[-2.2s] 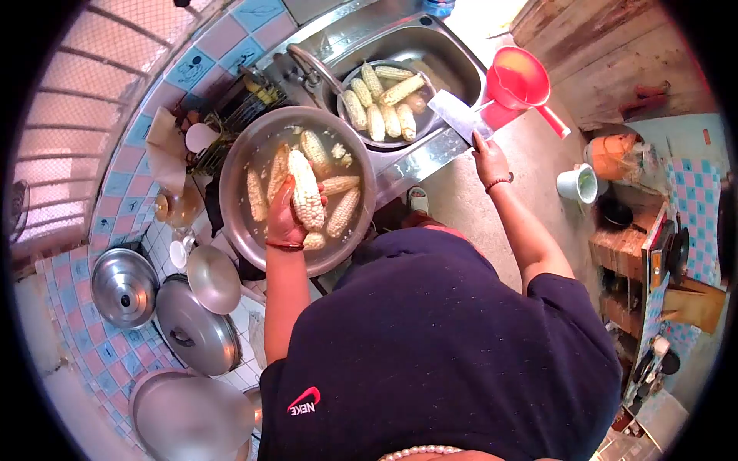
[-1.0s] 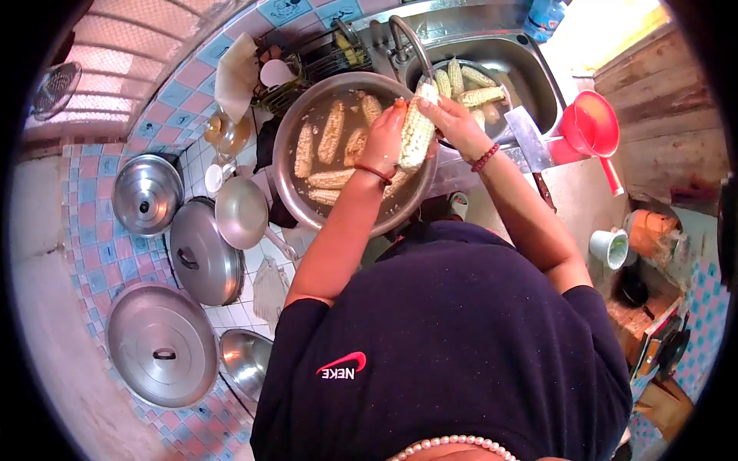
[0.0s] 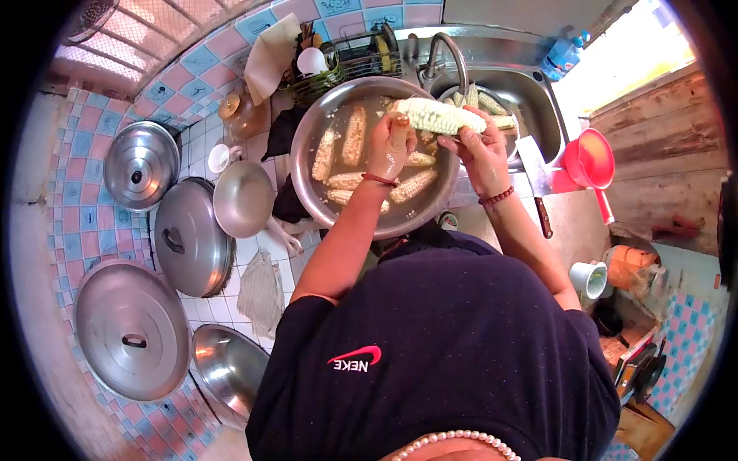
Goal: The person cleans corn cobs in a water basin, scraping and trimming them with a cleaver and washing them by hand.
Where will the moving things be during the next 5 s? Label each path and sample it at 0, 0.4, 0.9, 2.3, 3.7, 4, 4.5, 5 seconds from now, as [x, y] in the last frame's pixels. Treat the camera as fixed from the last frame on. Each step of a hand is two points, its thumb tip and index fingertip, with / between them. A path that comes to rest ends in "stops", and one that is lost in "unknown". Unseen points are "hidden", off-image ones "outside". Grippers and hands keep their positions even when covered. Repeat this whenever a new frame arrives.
cleaver with dark wooden handle: [536, 177] [536, 177] [536, 177] [537, 173] [334, 162] [338, 145] [286, 232] [276, 353]
large pale corn cob: [438, 118] [501, 101] [486, 132] [492, 137] stops
pale corn cob with blemished end: hidden hidden hidden [370, 140] [351, 156] [351, 160] [302, 260] [293, 356]
left hand: [412, 118]/[413, 122] [368, 128]/[367, 119] [364, 150]/[354, 139] [369, 142]/[374, 139] [365, 175]/[358, 171] [363, 178]/[354, 169] [323, 268]/[305, 265] [308, 359]/[294, 365]
right hand: [465, 129]/[463, 110] [525, 115]/[523, 106] [496, 108]/[492, 104] [533, 212]/[548, 202] [376, 174]/[374, 167] [374, 171]/[376, 166] [326, 252]/[319, 239] [297, 350]/[293, 341]

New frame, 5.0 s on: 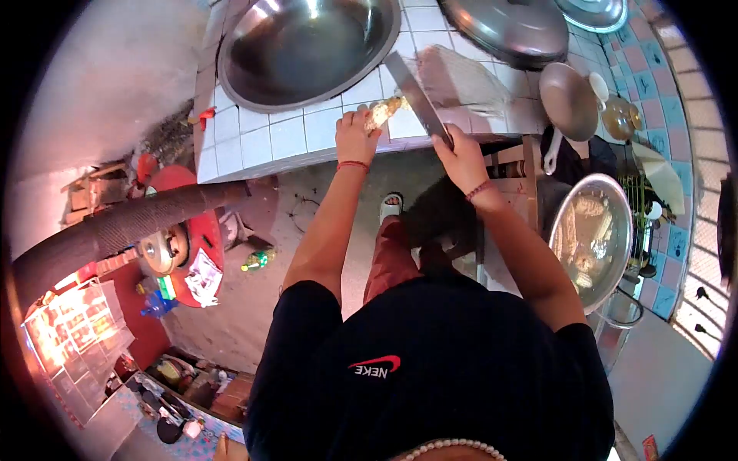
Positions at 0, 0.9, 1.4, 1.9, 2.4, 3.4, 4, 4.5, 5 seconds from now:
cleaver with dark wooden handle: [420, 101] [392, 102] [402, 84] [417, 71] [481, 90] [519, 359] [545, 371] [538, 369] [538, 369]
pale corn cob with blemished end: [383, 113] [380, 112] [354, 108] [391, 87] [385, 75] [603, 252] [603, 250] [625, 263] [629, 267]
left hand: [376, 133]/[367, 112] [371, 133]/[364, 112] [344, 110]/[351, 97] [389, 83]/[397, 79] [376, 69]/[390, 64] [598, 257]/[610, 251] [597, 250]/[610, 246] [624, 262]/[625, 262] [636, 255]/[629, 274]
right hand: [436, 139]/[442, 132] [397, 126]/[404, 120] [407, 111]/[411, 114] [422, 102]/[428, 100] [483, 134]/[491, 124] [509, 373]/[523, 375] [556, 368]/[568, 371] [633, 273]/[635, 269] [624, 290]/[617, 288]

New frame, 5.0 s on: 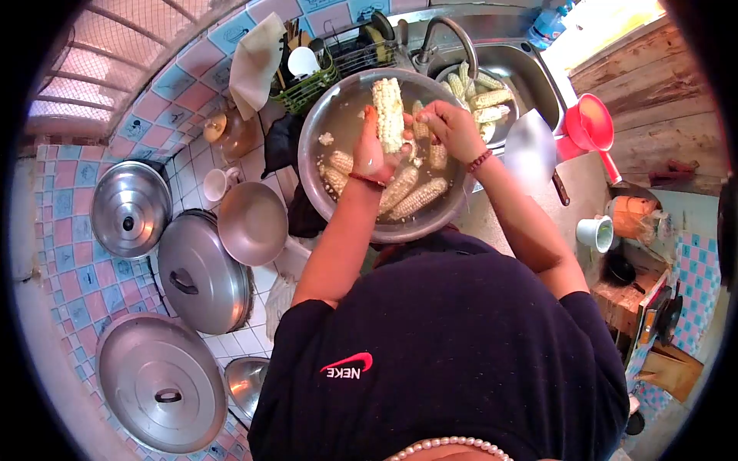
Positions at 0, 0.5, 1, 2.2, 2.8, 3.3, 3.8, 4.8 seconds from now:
pale corn cob with blemished end: [389, 114] [399, 108] [424, 92] [444, 96] [449, 101] [451, 102] [448, 104] [444, 101]
left hand: [367, 108]/[398, 106] [359, 99]/[406, 112] [429, 95]/[438, 114] [437, 110]/[441, 112] [440, 111]/[444, 108] [448, 114]/[450, 108] [440, 119]/[443, 115] [433, 113]/[441, 111]
right hand: [423, 112]/[423, 119] [424, 85]/[411, 89] [445, 112]/[447, 84] [456, 126]/[467, 93] [465, 132]/[475, 103] [464, 134]/[466, 95] [466, 135]/[465, 98] [456, 130]/[458, 93]

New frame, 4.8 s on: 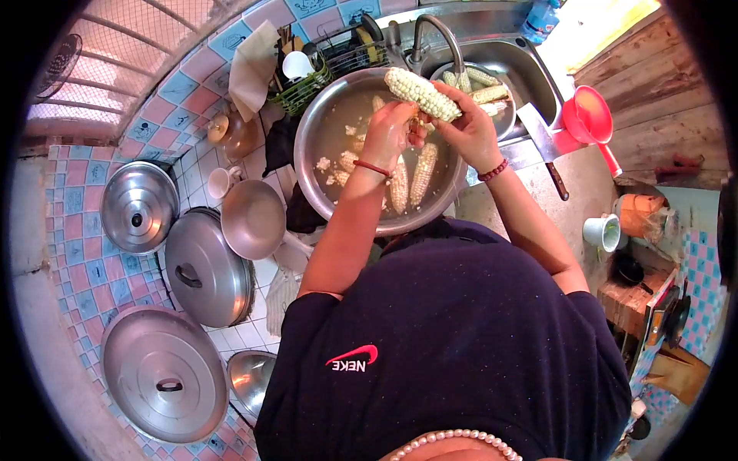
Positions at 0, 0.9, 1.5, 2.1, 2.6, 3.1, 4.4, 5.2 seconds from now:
pale corn cob with blemished end: [422, 95] [418, 96] [424, 98] [417, 104] [395, 127] [396, 89] [486, 90] [486, 90]
small pale corn cob: hidden hidden hidden hidden hidden hidden [345, 123] [410, 110]
short pale corn cob: hidden hidden hidden hidden hidden hidden [383, 109] [426, 95]
left hand: [412, 107]/[421, 105] [414, 104]/[421, 104] [412, 112]/[421, 112] [411, 115]/[415, 120] [370, 147]/[364, 140] [367, 128]/[372, 117] [331, 115]/[346, 109] [359, 121]/[353, 111]
right hand: [436, 122]/[436, 86] [435, 123]/[434, 87] [438, 124]/[439, 90] [437, 128]/[433, 94] [404, 143]/[409, 127] [420, 95]/[415, 78] [384, 122]/[385, 113] [408, 120]/[409, 105]

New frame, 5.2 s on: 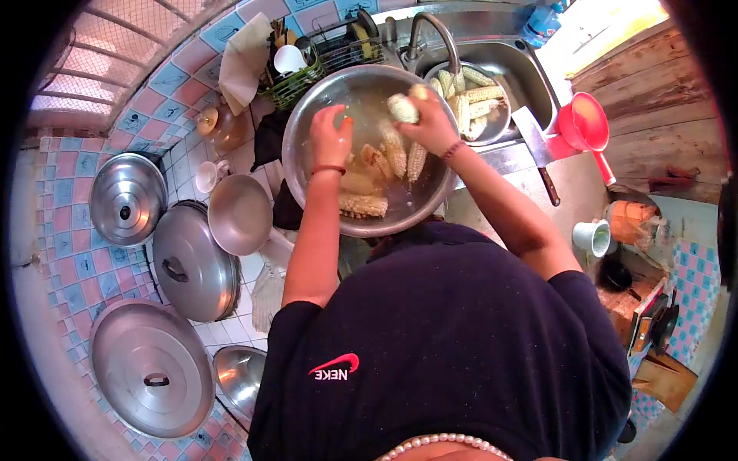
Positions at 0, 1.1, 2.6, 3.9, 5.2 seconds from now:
long pale corn cob: hidden [379, 105] [405, 86] [491, 81] hidden
tapered pale corn cob: hidden hidden [432, 147] [432, 147] [389, 103]
left hand: [349, 119]/[344, 109] [367, 96]/[384, 89] [395, 120]/[392, 120] [346, 125]/[342, 110] [386, 124]/[393, 112]
right hand: [400, 119]/[402, 104] [405, 86]/[394, 78] [417, 74]/[412, 63] [515, 92]/[502, 91] [405, 100]/[402, 80]

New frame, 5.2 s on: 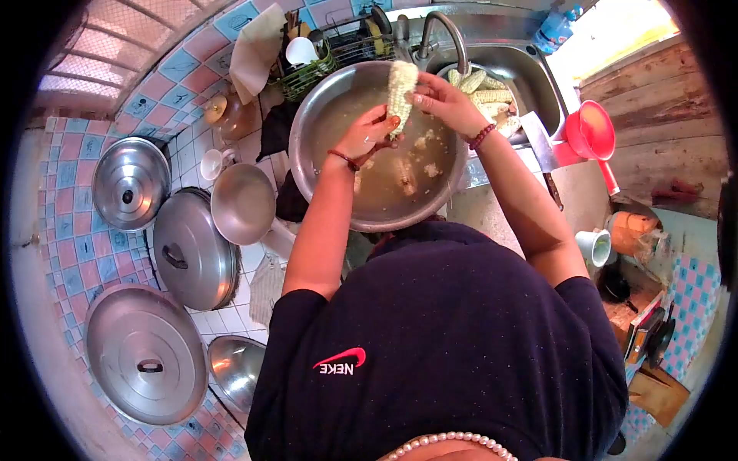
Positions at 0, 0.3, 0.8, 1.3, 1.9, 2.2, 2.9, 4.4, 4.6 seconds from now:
cleaver with dark wooden handle: [541, 151] [541, 151] [541, 151] [541, 151] [541, 151] [540, 148] [456, 80] [347, 192] [322, 331]
tapered pale corn cob: [400, 98] [420, 94] [449, 93] [496, 75] [493, 94] [493, 94] hidden hidden hidden
yellowish corn cob: [405, 159] [405, 159] [405, 159] [405, 159] [405, 159] [405, 146] [403, 112] [323, 296] [331, 364]
left hand: [395, 120]/[403, 109] [399, 118]/[408, 117] [396, 99]/[408, 105] [395, 105]/[395, 101] [381, 130]/[375, 109] [418, 164]/[404, 140] [393, 121]/[381, 101] [344, 292]/[318, 291] [342, 360]/[326, 367]
right hand: [416, 97]/[413, 77] [432, 84]/[427, 74] [464, 109]/[470, 85] [502, 95]/[511, 84] [494, 116]/[507, 104] [545, 177]/[555, 167] [447, 136]/[458, 107] [385, 198]/[383, 193] [356, 316]/[350, 309]

